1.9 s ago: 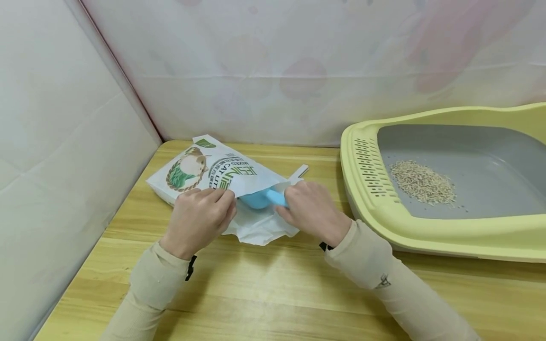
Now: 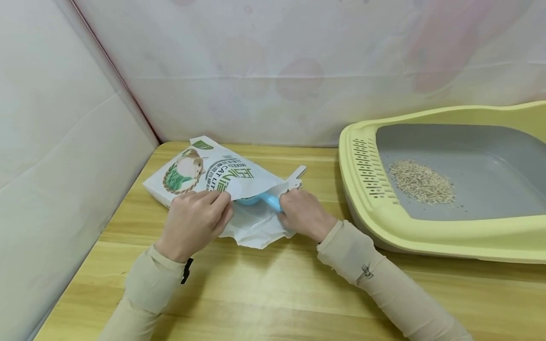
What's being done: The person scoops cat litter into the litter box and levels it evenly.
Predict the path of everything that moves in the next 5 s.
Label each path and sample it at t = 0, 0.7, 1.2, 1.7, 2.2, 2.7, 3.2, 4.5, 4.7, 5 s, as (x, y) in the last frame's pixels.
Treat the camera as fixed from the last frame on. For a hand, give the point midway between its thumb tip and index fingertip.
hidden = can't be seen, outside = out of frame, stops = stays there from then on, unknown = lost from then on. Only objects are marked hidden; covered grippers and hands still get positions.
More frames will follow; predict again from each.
blue plastic scoop: (257, 199) (265, 200) (270, 204) (276, 203) (283, 204) (292, 204) (303, 201) (333, 169) (336, 159) (343, 150)
right hand: (293, 214) (308, 219) (318, 222) (326, 224) (336, 225) (348, 228) (364, 226) (398, 207) (400, 199) (400, 189)

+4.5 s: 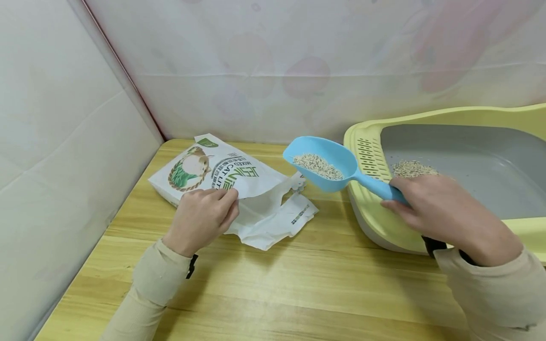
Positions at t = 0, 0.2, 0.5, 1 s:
blue plastic scoop: (338, 169) (341, 159) (349, 150) (376, 139)
right hand: (403, 207) (406, 199) (406, 189) (435, 182)

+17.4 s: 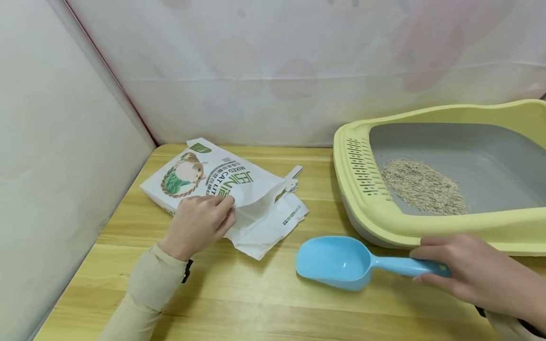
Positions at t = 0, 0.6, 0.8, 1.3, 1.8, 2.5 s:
blue plastic scoop: (355, 263) (356, 275) (358, 274) (355, 278) stops
left hand: (231, 212) (235, 214) (236, 214) (237, 214) (220, 223) unknown
right hand: (418, 278) (411, 299) (411, 299) (410, 288) (372, 228) unknown

